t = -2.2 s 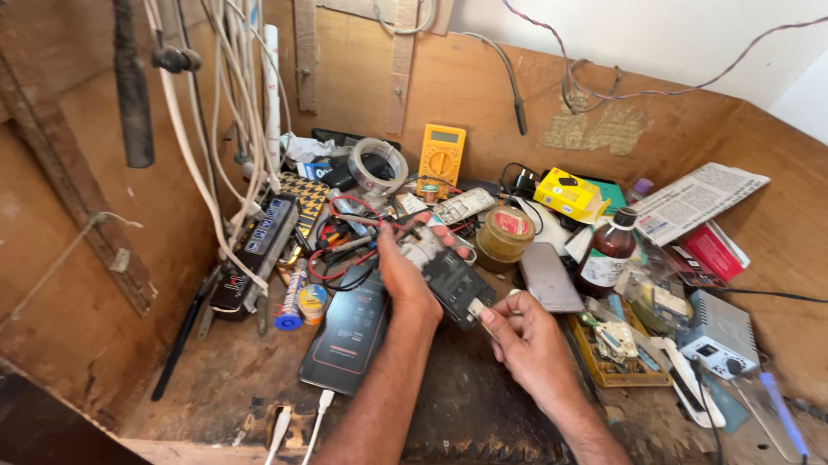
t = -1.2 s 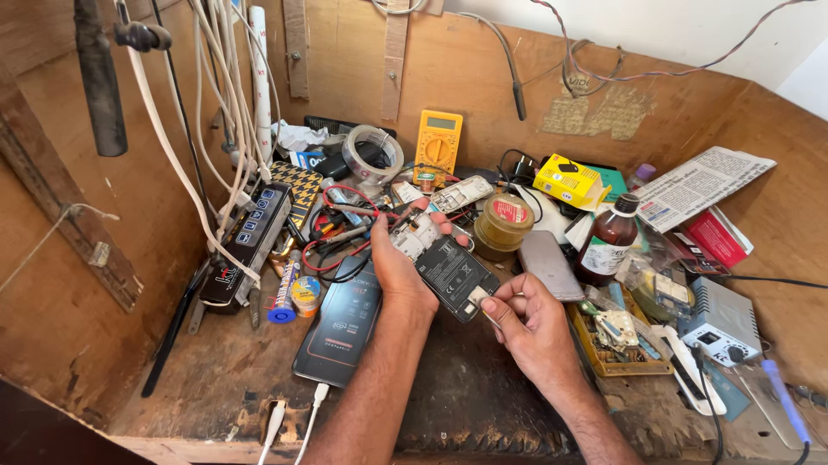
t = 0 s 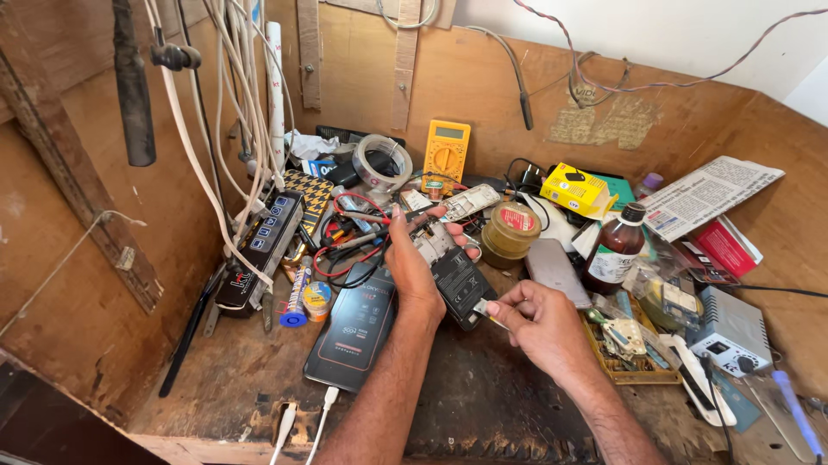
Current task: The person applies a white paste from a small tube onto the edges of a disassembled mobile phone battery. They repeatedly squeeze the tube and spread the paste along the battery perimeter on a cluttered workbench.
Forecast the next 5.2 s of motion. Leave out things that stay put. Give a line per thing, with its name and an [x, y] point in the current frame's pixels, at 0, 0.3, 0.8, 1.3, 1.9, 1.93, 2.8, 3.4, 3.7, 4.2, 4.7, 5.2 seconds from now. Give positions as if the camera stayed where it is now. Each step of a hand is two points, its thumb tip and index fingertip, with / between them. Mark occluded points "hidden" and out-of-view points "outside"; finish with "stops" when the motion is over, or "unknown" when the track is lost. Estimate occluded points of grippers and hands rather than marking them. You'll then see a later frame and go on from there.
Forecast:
opened phone with black battery: [452, 274] [451, 274] [451, 274] [449, 274] [498, 294] [497, 294] [468, 266] [464, 275] [466, 281] [467, 284] [463, 288] [465, 290]
thin metal pry tool: [494, 319] [497, 318] [493, 319] [482, 330] [566, 257] [565, 257] [543, 275] [516, 266] [509, 261] [502, 258] [488, 257] [486, 264]
left hand: [393, 211]/[441, 211] [383, 218]/[432, 209] [383, 212]/[433, 213] [375, 220]/[426, 215] [489, 250]/[502, 260] [493, 256]/[504, 266] [431, 222]/[485, 232] [428, 233]/[447, 229] [432, 235]/[453, 229] [429, 236]/[448, 234] [425, 239]/[450, 240] [423, 244]/[446, 242]
right hand: [490, 308]/[502, 317] [493, 305]/[505, 307] [493, 310]/[502, 315] [486, 303]/[493, 322] [536, 264]/[541, 268] [535, 262]/[539, 266] [522, 269]/[519, 264] [499, 261]/[502, 244] [494, 255]/[498, 237] [488, 256]/[492, 240] [481, 258]/[480, 244] [483, 269]/[483, 255]

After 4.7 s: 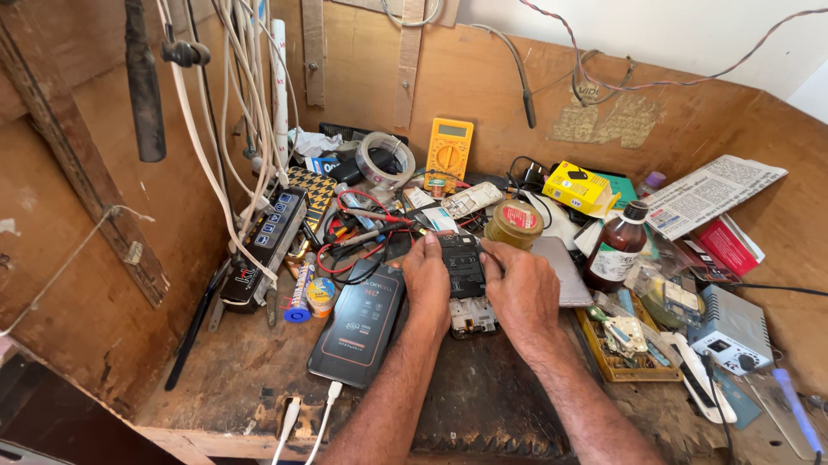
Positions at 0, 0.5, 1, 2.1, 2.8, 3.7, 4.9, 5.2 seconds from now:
thin metal pry tool: [490, 253] [489, 260] [501, 268] [493, 281] [519, 295] [547, 285] [515, 291] [512, 293]
right hand: [483, 254]/[483, 241] [486, 265]/[486, 251] [490, 270]/[488, 260] [488, 289]/[490, 275] [500, 297]/[502, 284] [534, 284]/[533, 271] [497, 288]/[498, 285] [493, 286]/[500, 278]

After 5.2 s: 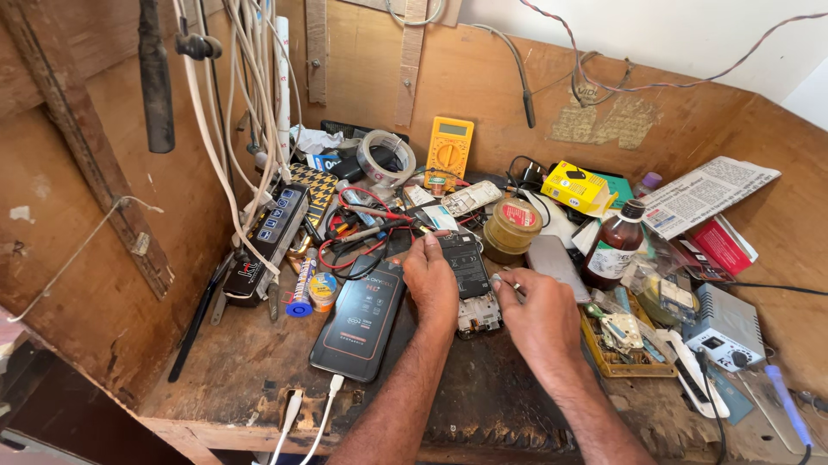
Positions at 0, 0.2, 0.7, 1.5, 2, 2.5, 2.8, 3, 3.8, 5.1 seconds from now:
thin metal pry tool: [514, 288] [495, 279] [490, 276] [525, 281] [498, 248] [482, 236] [480, 236] [480, 236] [498, 276] [512, 288]
right hand: [495, 281]/[501, 273] [495, 284]/[498, 280] [494, 283]/[495, 281] [513, 282]/[512, 274] [493, 256]/[496, 240] [486, 249]/[488, 237] [486, 251]/[487, 239] [486, 253]/[488, 242] [492, 276]/[490, 265] [495, 286]/[492, 276]

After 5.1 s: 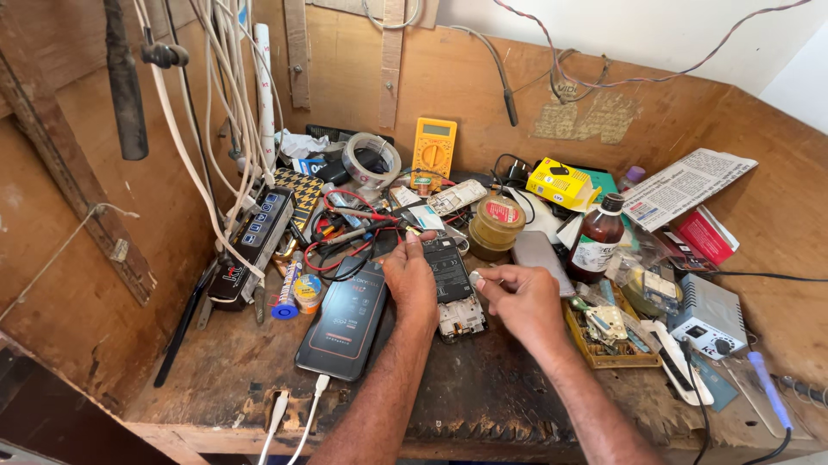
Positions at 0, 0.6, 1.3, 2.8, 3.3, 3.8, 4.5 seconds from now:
thin metal pry tool: [494, 283] [486, 291] [499, 307] [484, 260] [464, 248] [470, 256] [481, 277]
right hand: [477, 282]/[474, 273] [482, 293]/[481, 282] [486, 292]/[482, 286] [473, 263]/[475, 248] [465, 257]/[464, 247] [466, 257]/[467, 247] [470, 260]/[468, 256]

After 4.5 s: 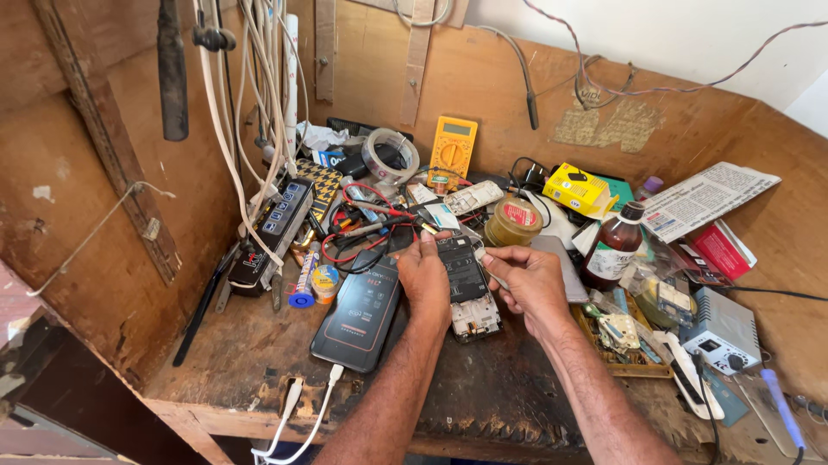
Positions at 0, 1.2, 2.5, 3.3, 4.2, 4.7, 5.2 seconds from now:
thin metal pry tool: [495, 276] [472, 234] [477, 246] [497, 281] [517, 275] [504, 269] [477, 258]
right hand: [485, 259]/[484, 255] [479, 251]/[481, 242] [482, 258]/[484, 249] [488, 263]/[487, 257] [502, 271]/[504, 258] [490, 267]/[492, 255] [483, 264]/[480, 254]

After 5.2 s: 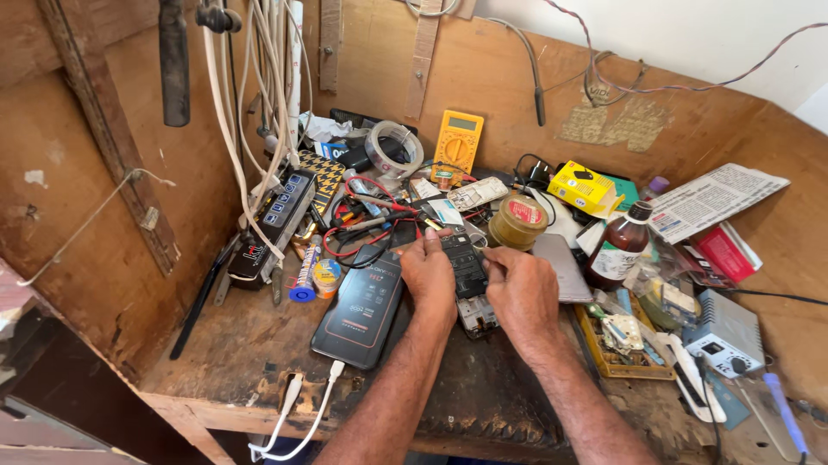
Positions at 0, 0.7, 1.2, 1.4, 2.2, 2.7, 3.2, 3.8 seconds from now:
opened phone with black battery: [468, 282] [474, 283] [478, 286] [477, 287] [471, 290] [471, 290] [471, 289] [490, 298]
thin metal pry tool: [483, 254] [506, 261] [496, 262] [496, 266] [493, 270] [490, 281] [537, 284] hidden
left hand: [429, 232]/[450, 234] [434, 232]/[450, 230] [446, 231]/[445, 235] [438, 233]/[448, 231] [430, 234]/[446, 236] [427, 232]/[442, 235] [430, 229]/[434, 235] [462, 225]/[444, 220]
right hand: [488, 261]/[486, 250] [494, 267]/[504, 252] [498, 268]/[496, 255] [492, 270]/[494, 255] [489, 272]/[491, 261] [487, 273]/[488, 261] [515, 276]/[525, 257] [615, 250]/[671, 234]

